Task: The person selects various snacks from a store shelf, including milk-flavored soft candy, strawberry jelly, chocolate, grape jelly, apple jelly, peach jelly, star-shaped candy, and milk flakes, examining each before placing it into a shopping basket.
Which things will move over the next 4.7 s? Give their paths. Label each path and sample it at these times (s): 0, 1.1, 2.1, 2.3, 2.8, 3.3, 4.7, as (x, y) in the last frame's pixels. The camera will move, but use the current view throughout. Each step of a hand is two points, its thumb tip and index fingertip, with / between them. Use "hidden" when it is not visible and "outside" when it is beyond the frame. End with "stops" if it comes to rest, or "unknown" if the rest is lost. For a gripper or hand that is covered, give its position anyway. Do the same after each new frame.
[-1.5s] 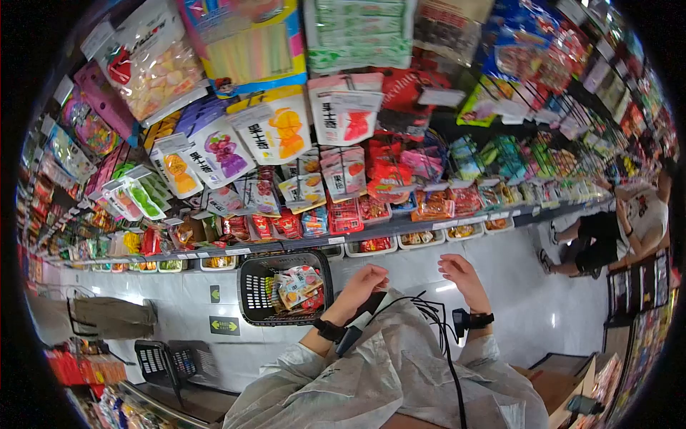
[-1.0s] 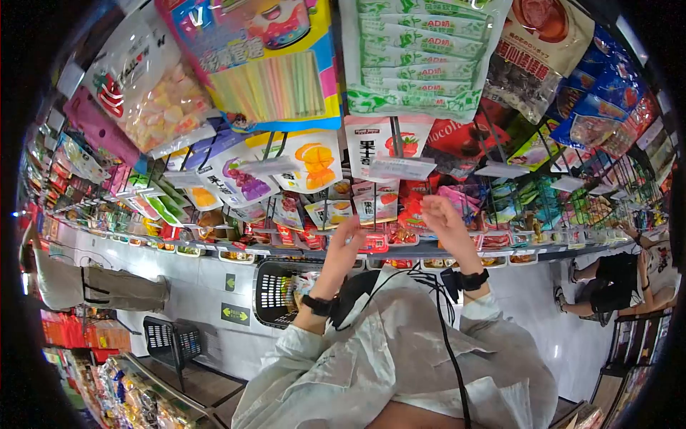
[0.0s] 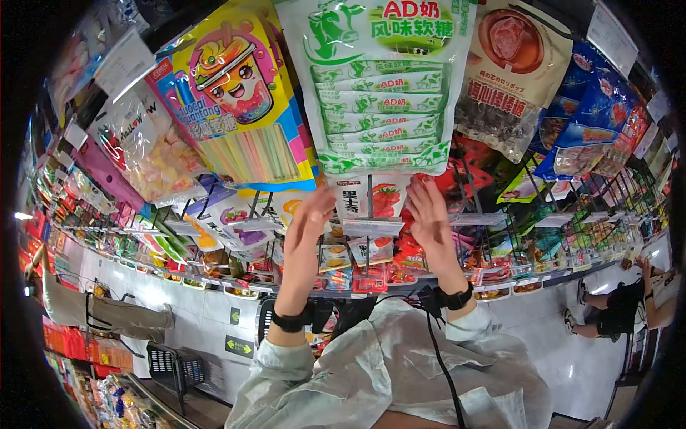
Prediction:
green AD milk soft candy bag: (377, 77) (382, 121) (350, 343) (370, 359) (396, 428) outside (259, 380)
left hand: (317, 213)/(323, 189) (300, 261)/(297, 246) (342, 389)/(343, 370) (358, 402)/(357, 383) outside outside (250, 389)/(261, 382)
right hand: (411, 226)/(427, 180) (428, 259)/(416, 243) (386, 389)/(388, 374) (405, 403)/(406, 390) outside outside (281, 386)/(281, 370)

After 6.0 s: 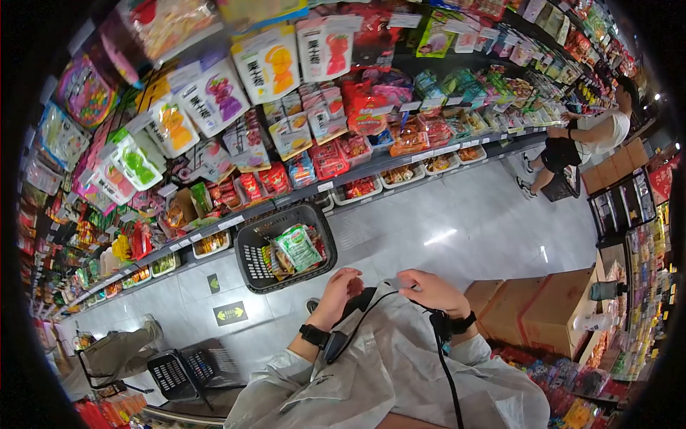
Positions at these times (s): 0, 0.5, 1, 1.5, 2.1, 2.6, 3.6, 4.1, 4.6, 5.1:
strawberry jelly pouch: (326, 49) (326, 49) (326, 49) (326, 49) (328, 52) (345, 63) (360, 122) (431, 175) (424, 216) (359, 284)
left hand: (354, 273)/(359, 275) (381, 240)/(386, 240) (346, 162)/(350, 164) (312, 125)/(317, 123) (315, 72)/(300, 65) (332, 85)/(330, 82) (370, 136)/(400, 143) (434, 186)/(460, 196) (414, 249)/(412, 244) (352, 309)/(350, 297)
right hand: (403, 292)/(401, 277) (437, 248)/(431, 235) (411, 171)/(407, 164) (365, 92)/(362, 80) (350, 65)/(346, 60) (368, 79)/(361, 71) (411, 152)/(404, 141) (466, 189)/(459, 182) (449, 229)/(436, 220) (380, 283)/(373, 269)

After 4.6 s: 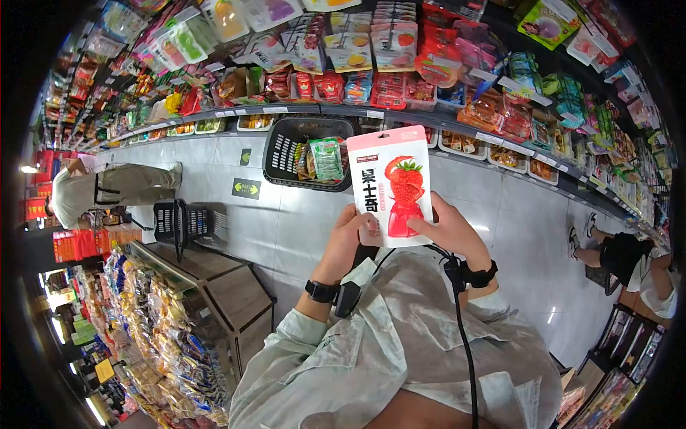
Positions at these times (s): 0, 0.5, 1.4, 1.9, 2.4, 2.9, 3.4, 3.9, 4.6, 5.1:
strawberry jelly pouch: (392, 188) (292, 216) (251, 116) (313, 155) stops
left hand: (370, 215)/(374, 210) (286, 233)/(296, 222) (250, 140)/(262, 138) (248, 143)/(256, 144) (275, 164)/(280, 166) (368, 236)/(374, 239) (374, 188)/(379, 191) (387, 102)/(392, 106) (424, 0)/outside (446, 2)/(444, 4)
right hand: (413, 219)/(414, 201) (314, 226)/(323, 209) (295, 114)/(299, 109) (293, 145)/(301, 138) (309, 203)/(317, 193) (408, 259)/(412, 249) (421, 217)/(425, 204) (446, 125)/(452, 117) (484, 22)/(495, 9) (480, 26)/(482, 21)

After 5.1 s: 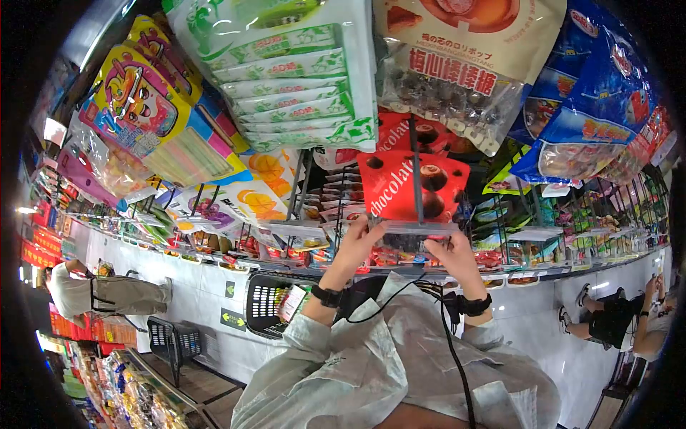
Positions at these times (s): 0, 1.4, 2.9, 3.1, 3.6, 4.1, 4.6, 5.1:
red chocolate bag: (412, 198) (310, 377) (228, 396) (217, 364) (287, 286) stops
grape jelly pouch: (204, 209) (204, 209) (204, 209) (204, 209) (204, 209) (204, 209) (204, 209) (198, 221)
left hand: (385, 224)/(385, 220) (324, 386)/(358, 399) (226, 393)/(232, 387) (218, 380)/(227, 375) (222, 349)/(229, 347) (211, 326)/(216, 327) (203, 262)/(205, 253) (193, 244)/(195, 243)
right hand: (427, 245)/(431, 229) (347, 422)/(346, 409) (251, 408)/(254, 393) (246, 391)/(248, 375) (255, 346)/(258, 336) (244, 327)/(247, 315) (244, 287)/(248, 270) (237, 251)/(246, 224)

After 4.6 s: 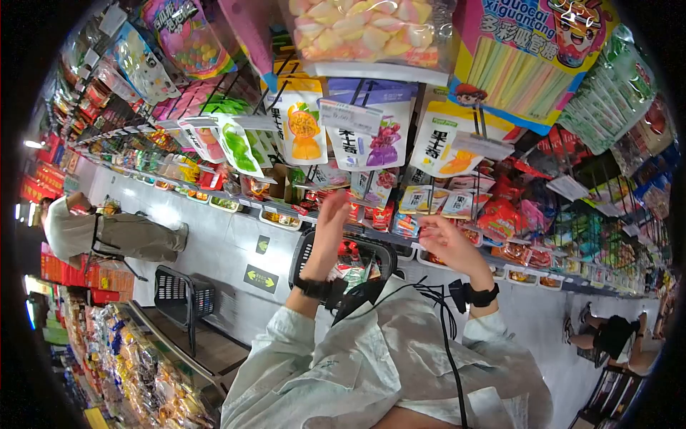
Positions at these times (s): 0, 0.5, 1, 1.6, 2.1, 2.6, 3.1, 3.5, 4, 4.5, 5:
grape jelly pouch: (370, 131) (371, 150) (374, 238) (318, 299) (343, 280) stops
green apple jelly pouch: (240, 145) (240, 145) (240, 145) (240, 145) (240, 145) (240, 145) (240, 145) (240, 145) (238, 139) (195, 174) (173, 235)
left hand: (345, 205)/(343, 193) (357, 176)/(358, 176) (331, 251)/(337, 247) (294, 317)/(305, 307) (312, 341)/(319, 338) (290, 355)/(297, 353) (204, 343)/(209, 340) (177, 321)/(181, 319) (154, 263)/(157, 261) (158, 221)/(162, 221) (168, 249)/(180, 246)
right hand: (423, 241)/(422, 222) (413, 198)/(418, 169) (391, 281)/(392, 258) (348, 326)/(353, 303) (376, 343)/(374, 331) (338, 349)/(336, 338) (237, 337)/(237, 329) (232, 249)/(238, 241) (238, 160)/(251, 160) (199, 190)/(201, 186) (176, 254)/(183, 253)

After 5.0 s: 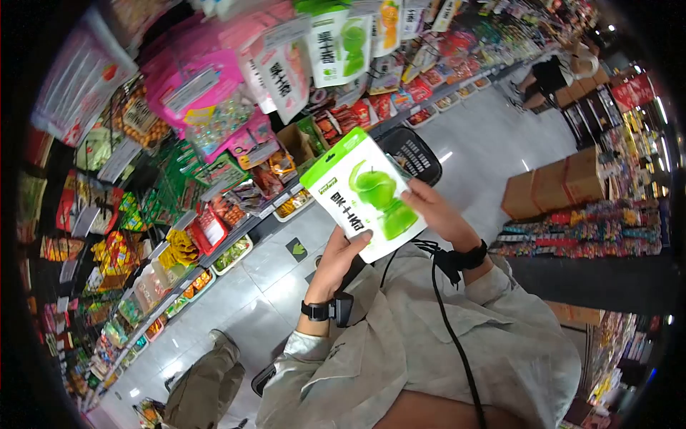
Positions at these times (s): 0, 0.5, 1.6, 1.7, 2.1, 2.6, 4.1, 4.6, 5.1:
green apple jelly pouch: (364, 196) (407, 188) hidden hidden hidden hidden hidden hidden hidden
pink peach jelly pouch: (283, 77) (283, 77) (283, 77) (283, 77) (278, 78) (290, 99) (399, 171) (393, 171) (393, 171)
left hand: (364, 233)/(362, 219) (398, 210)/(394, 205) (376, 166)/(375, 164) (353, 160)/(349, 155) (292, 105)/(274, 98) (267, 108)/(270, 109) (442, 153)/(432, 148) (424, 141)/(421, 141) (328, 88)/(314, 83)
right hand: (404, 194)/(396, 194) (433, 197)/(423, 184) (447, 143)/(438, 137) (440, 139)/(431, 132) (386, 131)/(376, 122) (379, 147)/(369, 138) (467, 135)/(462, 129) (457, 129)/(450, 125) (399, 72)/(392, 62)

